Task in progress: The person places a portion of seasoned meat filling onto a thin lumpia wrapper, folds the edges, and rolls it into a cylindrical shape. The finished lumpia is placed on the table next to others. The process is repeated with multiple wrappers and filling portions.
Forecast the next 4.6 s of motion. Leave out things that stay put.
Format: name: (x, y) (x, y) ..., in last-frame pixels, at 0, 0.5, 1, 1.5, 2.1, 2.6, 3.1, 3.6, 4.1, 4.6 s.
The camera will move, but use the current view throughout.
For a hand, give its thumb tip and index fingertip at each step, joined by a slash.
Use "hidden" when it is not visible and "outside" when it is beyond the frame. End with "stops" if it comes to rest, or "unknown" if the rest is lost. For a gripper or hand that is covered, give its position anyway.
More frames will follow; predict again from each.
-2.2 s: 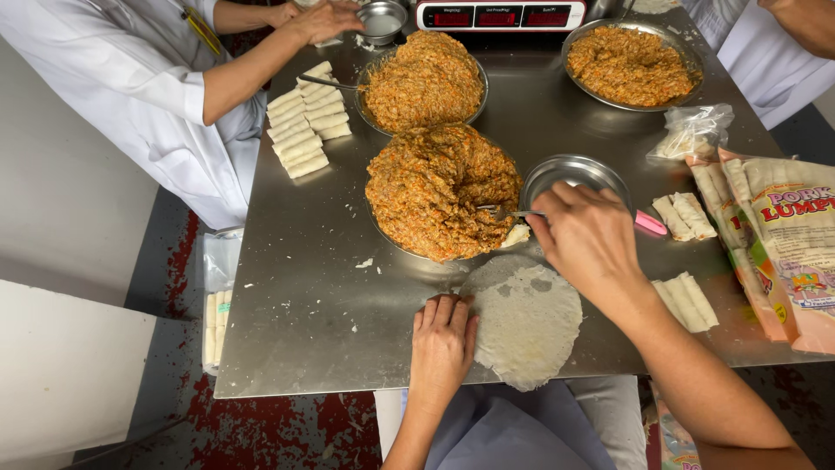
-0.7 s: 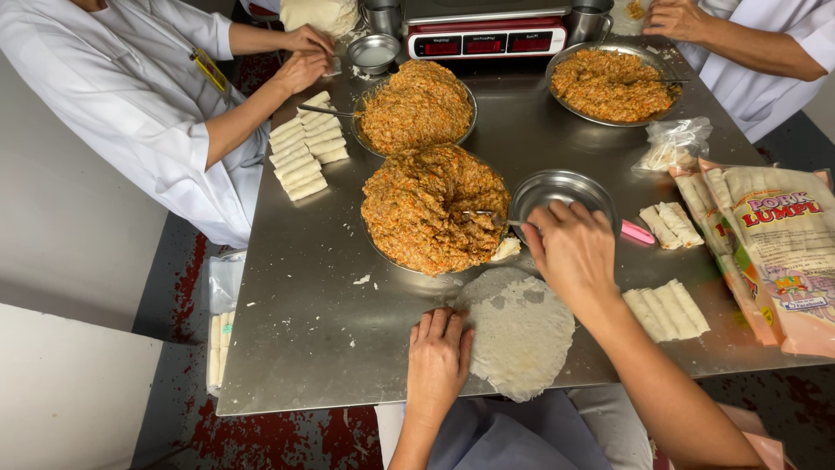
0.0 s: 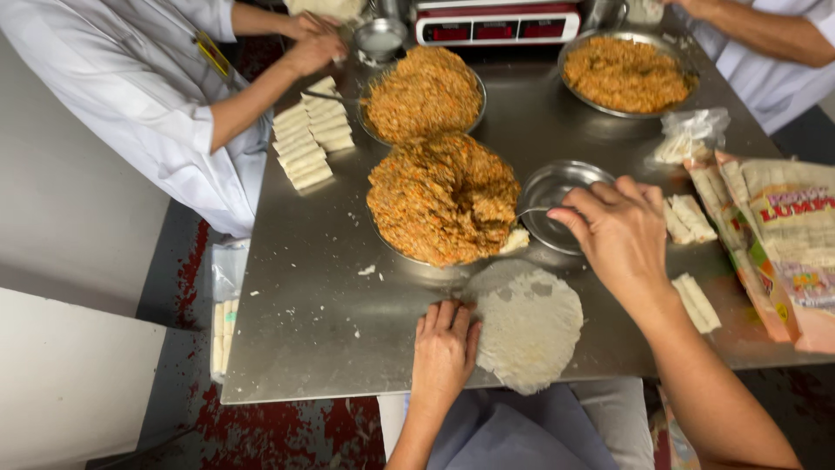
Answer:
metal fork: (543, 209) (561, 332) (579, 326) (576, 318) (557, 316) (554, 335) (573, 317) (556, 324) (548, 304) (532, 215)
portion of meat filling: (496, 213) (520, 334) (520, 335) (520, 335) (520, 331) (521, 334) (519, 336) (520, 342) stops
left hand: (477, 322)/(469, 303) (518, 395)/(520, 375) (518, 391)/(520, 376) (519, 391)/(520, 376) (518, 388)/(520, 376) (518, 388)/(521, 376) (516, 387)/(518, 377) (517, 386)/(518, 373) (514, 389)/(513, 376) (487, 375)/(481, 362)
right hand: (551, 216)/(572, 207) (577, 338)/(588, 332) (588, 330)/(604, 327) (591, 322)/(613, 326) (569, 323)/(588, 324) (561, 337)/(579, 337) (577, 321)/(590, 319) (571, 336)/(576, 319) (571, 300)/(568, 293) (557, 225)/(556, 211)

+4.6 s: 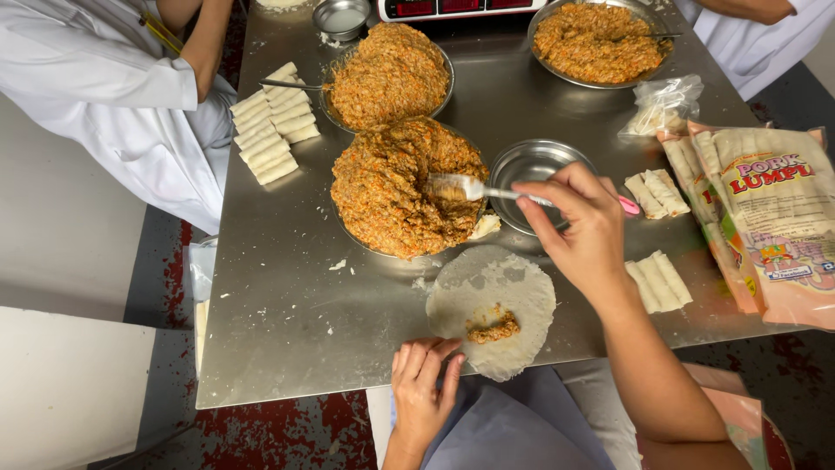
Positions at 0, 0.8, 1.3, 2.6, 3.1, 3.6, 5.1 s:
metal fork: (496, 193) (526, 325) (530, 292) (535, 293) (532, 287) (531, 298) (488, 193)
lumpia wrapper: (491, 311) (491, 311) (491, 311) (493, 296) (492, 295) (491, 297) (491, 285)
left hand: (461, 358)/(455, 345) (443, 364)/(444, 357) (450, 366)/(451, 359) (489, 366)/(488, 350) (489, 366)/(487, 352) (490, 366)/(488, 354) (490, 332)/(485, 313)
right hand: (522, 203)/(521, 189) (560, 335)/(535, 318) (557, 298)/(555, 290) (556, 306)/(556, 299) (555, 300)/(552, 288) (555, 305)/(547, 289) (502, 332)/(500, 312)

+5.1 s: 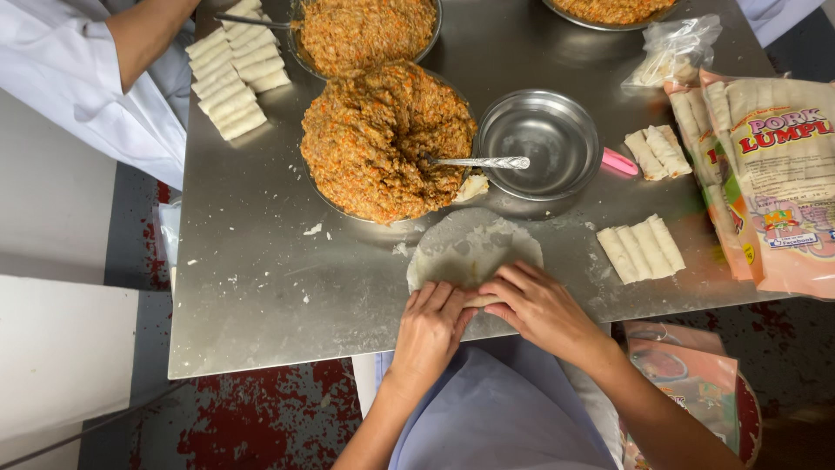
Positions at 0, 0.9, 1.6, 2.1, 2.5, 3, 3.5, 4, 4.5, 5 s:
lumpia wrapper: (475, 264) (474, 265) (475, 265) (476, 265) (472, 265) (468, 261) (472, 251) (471, 249) (470, 243) (469, 231)
left hand: (474, 310)/(470, 291) (468, 332)/(449, 285) (448, 310)/(458, 291) (479, 299)/(478, 277) (476, 311)/(472, 273) (465, 270)/(461, 258) (465, 272)/(458, 260) (467, 267)/(462, 249) (454, 261)/(458, 236) (446, 242)/(450, 220)
right hand: (487, 310)/(486, 289) (492, 319)/(504, 266) (507, 290)/(495, 275) (500, 279)/(496, 264) (492, 302)/(483, 283) (480, 275)/(483, 260) (480, 271)/(483, 253) (479, 254)/(480, 243) (484, 245)/(482, 236) (476, 237)/(481, 225)

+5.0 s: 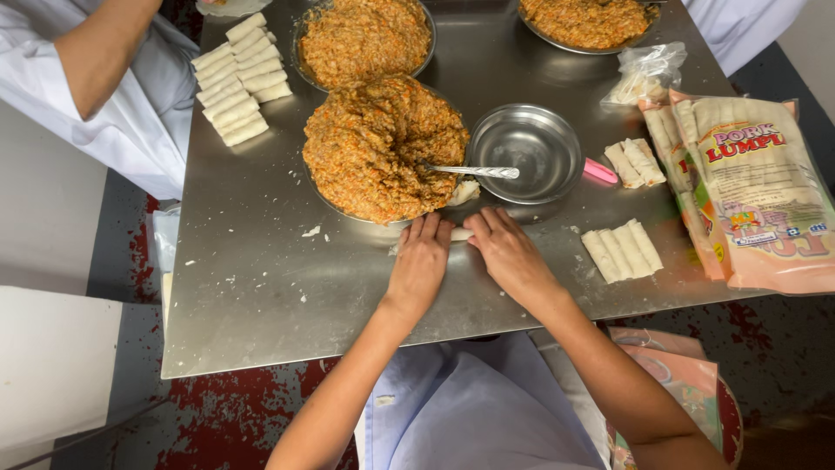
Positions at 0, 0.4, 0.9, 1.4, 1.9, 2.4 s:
lumpia wrapper: (461, 234) (458, 228) (518, 299) (597, 253) (602, 246) (604, 262)
left hand: (439, 244)/(443, 224) (446, 248)/(448, 217) (514, 307)/(517, 274) (586, 265)/(595, 229) (654, 302)/(664, 233) (618, 288)/(606, 222)
right hand: (468, 240)/(472, 228) (471, 237)/(466, 217) (534, 307)/(525, 287) (595, 277)/(601, 262) (644, 311)/(658, 296) (649, 266)/(671, 235)

